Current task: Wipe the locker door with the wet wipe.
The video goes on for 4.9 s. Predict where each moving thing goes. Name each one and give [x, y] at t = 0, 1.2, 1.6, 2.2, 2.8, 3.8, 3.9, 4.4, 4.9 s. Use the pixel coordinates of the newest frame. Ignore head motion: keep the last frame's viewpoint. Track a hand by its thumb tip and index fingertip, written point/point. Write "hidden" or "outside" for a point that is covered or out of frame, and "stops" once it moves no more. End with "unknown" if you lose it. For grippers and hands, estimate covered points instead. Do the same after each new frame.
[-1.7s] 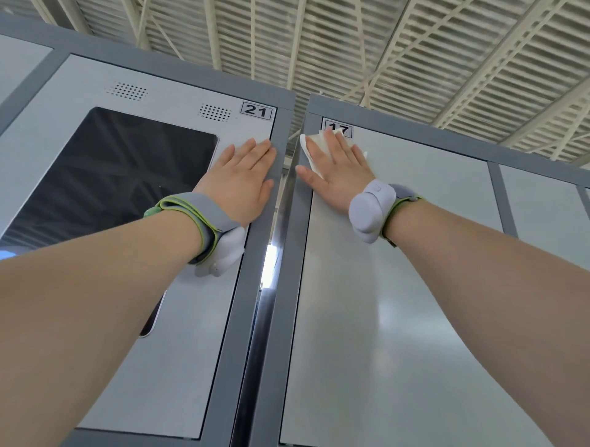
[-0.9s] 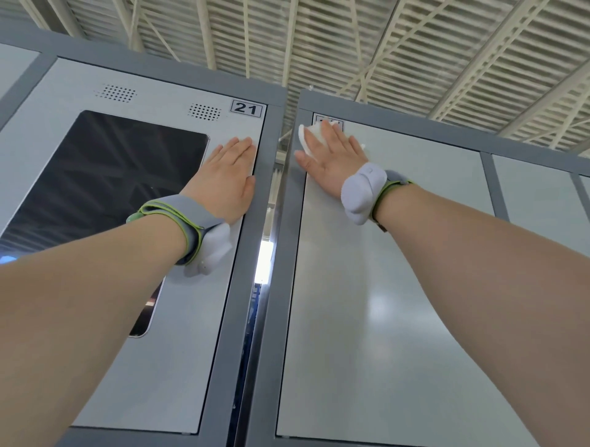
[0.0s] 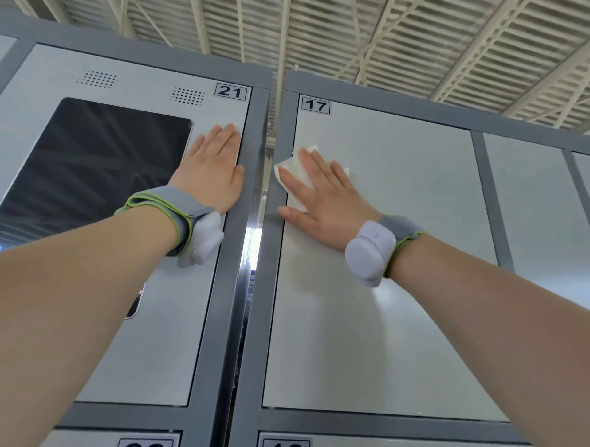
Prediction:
white wet wipe: [307, 173] [352, 194] [372, 177] [391, 190] [412, 194] [436, 191] [435, 203] [453, 199] [465, 202]
left hand: [235, 161]/[233, 126] [244, 173]/[228, 140] [280, 196]/[263, 160] [281, 198]/[265, 163] [285, 199]/[265, 163] [286, 202]/[275, 168] [292, 203]/[276, 167] [312, 210]/[278, 169] [320, 215]/[277, 171]
right hand: [282, 204]/[279, 163] [321, 223]/[328, 175] [335, 196]/[347, 157] [357, 213]/[366, 169] [374, 217]/[386, 173] [397, 210]/[412, 171] [395, 226]/[409, 182] [413, 215]/[429, 177] [427, 215]/[439, 180]

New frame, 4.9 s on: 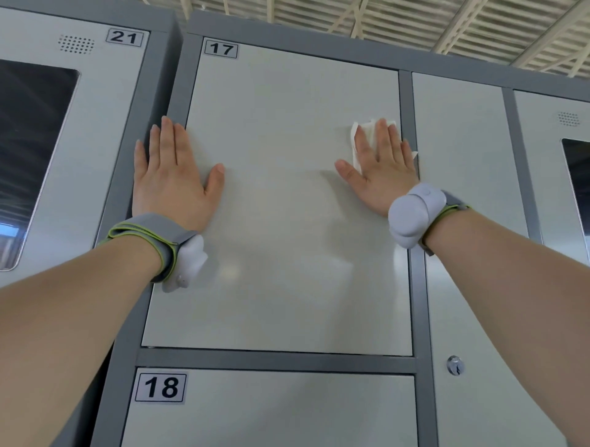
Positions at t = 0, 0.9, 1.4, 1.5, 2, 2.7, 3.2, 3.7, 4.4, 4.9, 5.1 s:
white wet wipe: [378, 147] [381, 191] [368, 195] [365, 200] [343, 196] [330, 185] [303, 183] [296, 170] [289, 167] [260, 164] [265, 137]
left hand: [215, 166]/[172, 122] [211, 169]/[174, 130] [216, 186]/[176, 143] [216, 187]/[175, 144] [213, 187]/[175, 145] [211, 189]/[175, 146] [202, 190]/[175, 148] [196, 191]/[176, 150] [169, 184]/[167, 152] [155, 184]/[149, 150] [154, 183]/[150, 152]
right hand: [338, 163]/[356, 126] [342, 223]/[353, 171] [326, 223]/[341, 172] [326, 233]/[336, 181] [306, 229]/[314, 178] [296, 216]/[306, 165] [267, 217]/[280, 164] [256, 198]/[274, 148] [253, 199]/[270, 147] [224, 196]/[238, 145] [222, 162]/[243, 120]

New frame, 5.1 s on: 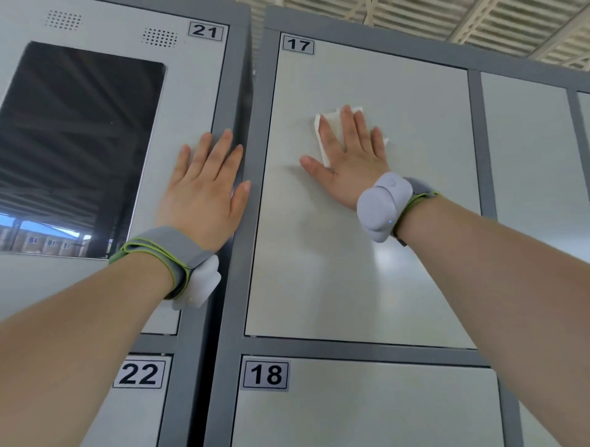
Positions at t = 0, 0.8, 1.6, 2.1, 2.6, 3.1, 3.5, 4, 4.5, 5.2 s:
white wet wipe: [346, 135] [312, 157] [304, 130] [289, 161] [278, 187] [281, 203] [304, 186] [317, 187] [338, 182] [336, 221]
left hand: [246, 179]/[232, 148] [219, 167]/[196, 128] [205, 180]/[200, 139] [204, 185]/[200, 144] [205, 183]/[200, 141] [204, 187]/[200, 144] [203, 186]/[199, 143] [220, 189]/[198, 143] [227, 192]/[197, 142] [231, 185]/[194, 140]
right hand: [304, 159]/[321, 118] [274, 193]/[291, 138] [264, 152]/[278, 113] [258, 187]/[264, 142] [251, 222]/[255, 171] [243, 246]/[256, 189] [262, 219]/[282, 166] [269, 217]/[296, 164] [288, 207]/[324, 159] [282, 260]/[322, 196]

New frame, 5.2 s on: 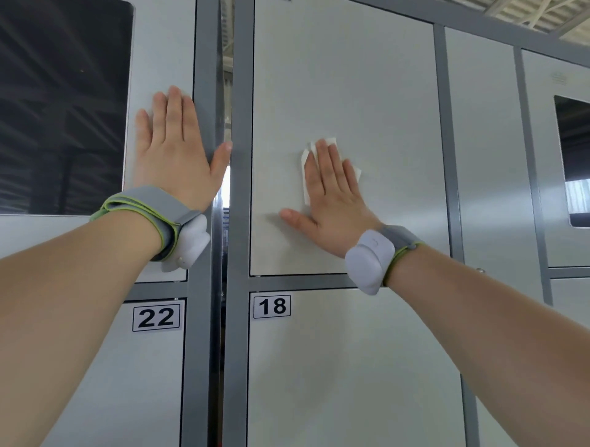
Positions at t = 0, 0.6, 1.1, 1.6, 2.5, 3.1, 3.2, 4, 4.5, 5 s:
white wet wipe: [325, 170] [350, 170] [359, 186] [377, 176] [412, 160] [425, 164] [427, 185] [442, 199] [435, 211] [410, 214]
left hand: [222, 139]/[177, 92] [235, 157]/[186, 109] [236, 159]/[185, 113] [231, 158]/[185, 122] [270, 191]/[217, 156] stops
right hand: [279, 209]/[310, 148] [310, 206]/[336, 147] [325, 227]/[338, 169] [342, 211]/[355, 160] [370, 180]/[398, 139] [379, 186]/[407, 145] [386, 211]/[406, 162] [412, 226]/[419, 178] [401, 241]/[413, 189] [373, 245]/[389, 194]

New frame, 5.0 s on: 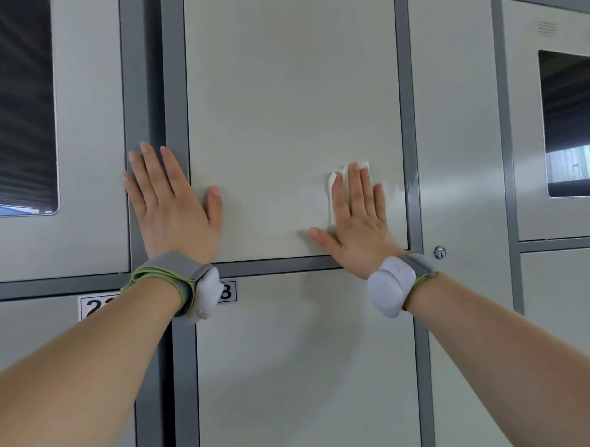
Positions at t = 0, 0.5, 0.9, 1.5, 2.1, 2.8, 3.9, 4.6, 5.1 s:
white wet wipe: [354, 194] [332, 187] [330, 159] [313, 168] [290, 166] [253, 179] [220, 192] [210, 194] [210, 216]
left hand: [210, 182]/[155, 147] [209, 187]/[158, 150] [211, 190]/[161, 152] [194, 199]/[168, 153] [172, 192]/[138, 150] [171, 193]/[138, 149] [142, 198]/[138, 156] [140, 202]/[137, 158] [139, 203]/[136, 158]
right hand: [312, 228]/[338, 173] [290, 224]/[318, 166] [281, 185]/[312, 136] [263, 199]/[298, 147] [243, 200]/[273, 144] [209, 225]/[235, 161] [185, 242]/[193, 181] [173, 242]/[189, 184] [187, 267]/[187, 207]

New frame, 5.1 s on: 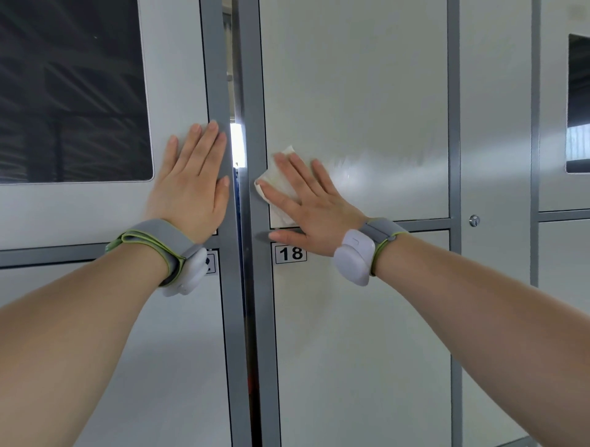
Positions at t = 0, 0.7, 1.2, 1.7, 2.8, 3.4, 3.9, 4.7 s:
white wet wipe: [285, 185] [292, 195] [302, 205] [322, 173] [316, 209] [339, 208] [355, 206] [378, 199]
left hand: [225, 172]/[216, 131] [228, 176]/[217, 132] [230, 177]/[215, 133] [230, 177]/[215, 129] [236, 174]/[214, 129] [270, 182]/[251, 138] stops
right hand: [269, 230]/[260, 178] [277, 236]/[271, 188] [289, 249]/[281, 204] [294, 200]/[312, 153] [334, 240]/[310, 215] [354, 239]/[332, 210] [369, 236]/[347, 204] [391, 226]/[373, 191]

